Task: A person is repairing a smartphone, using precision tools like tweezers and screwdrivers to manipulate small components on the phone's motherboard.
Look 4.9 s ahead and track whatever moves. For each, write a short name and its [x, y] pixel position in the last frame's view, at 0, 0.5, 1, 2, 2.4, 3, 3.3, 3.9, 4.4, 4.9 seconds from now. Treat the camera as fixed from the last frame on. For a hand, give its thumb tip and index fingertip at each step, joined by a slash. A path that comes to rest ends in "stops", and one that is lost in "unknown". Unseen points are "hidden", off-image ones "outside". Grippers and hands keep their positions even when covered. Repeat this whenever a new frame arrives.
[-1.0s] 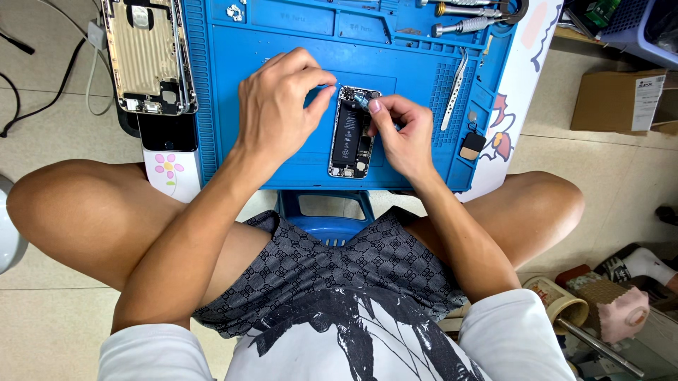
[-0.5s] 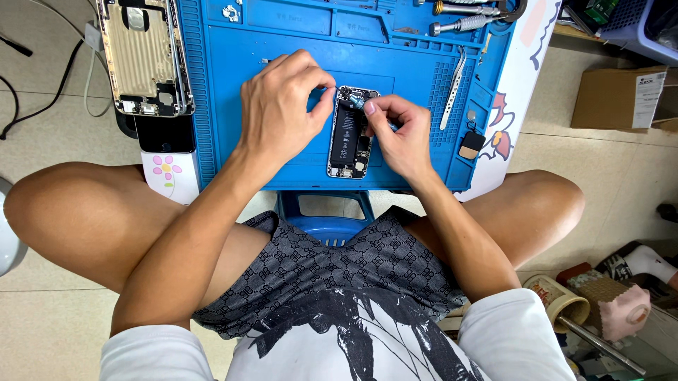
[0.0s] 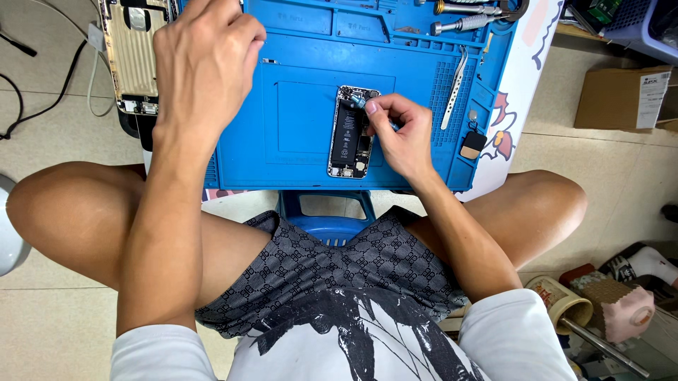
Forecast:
blue precision screwdriver: [364, 104] [364, 105] [367, 102] [392, 99] [388, 91] stops
small metal bracket: hidden hidden hidden hidden hidden [367, 95] [374, 101] [367, 112] [354, 117] [273, 53]
left hand: [257, 39]/[253, 42] [254, 45]/[258, 55] [245, 36]/[249, 46] [349, 92]/[350, 92] [348, 94]/[344, 89] [359, 88]/[368, 90] [366, 102]/[369, 85] [362, 116]/[359, 103] [343, 122]/[347, 107] [250, 92]/[234, 73]
right hand: [370, 104]/[363, 110] [370, 105]/[364, 113] [373, 103]/[366, 112] [380, 94]/[385, 88] [357, 108]/[357, 92] [376, 100]/[372, 88] [377, 105]/[377, 105] [371, 111]/[375, 110] [358, 110]/[357, 115] [280, 47]/[281, 54]

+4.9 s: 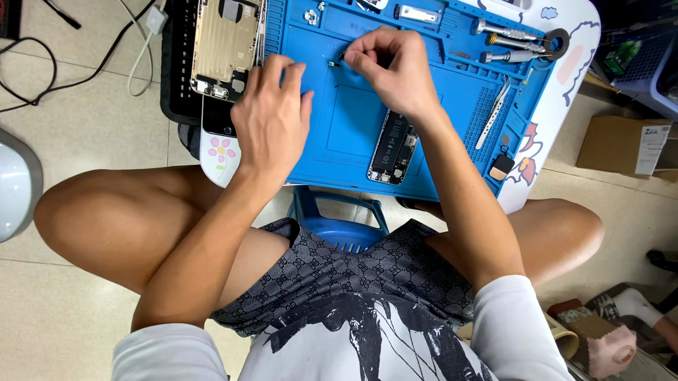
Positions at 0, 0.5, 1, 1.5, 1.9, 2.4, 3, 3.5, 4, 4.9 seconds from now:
small metal bracket: [342, 57] [335, 50] [330, 51] stops
right hand: [349, 53]/[347, 60] [339, 44]/[341, 55] [336, 45]/[337, 58] [337, 48]/[337, 56] [337, 47]/[336, 53] [343, 39]/[344, 45] [336, 49]/[336, 54] [340, 51]/[338, 56] [343, 42]/[345, 44] [482, 120]/[490, 128]

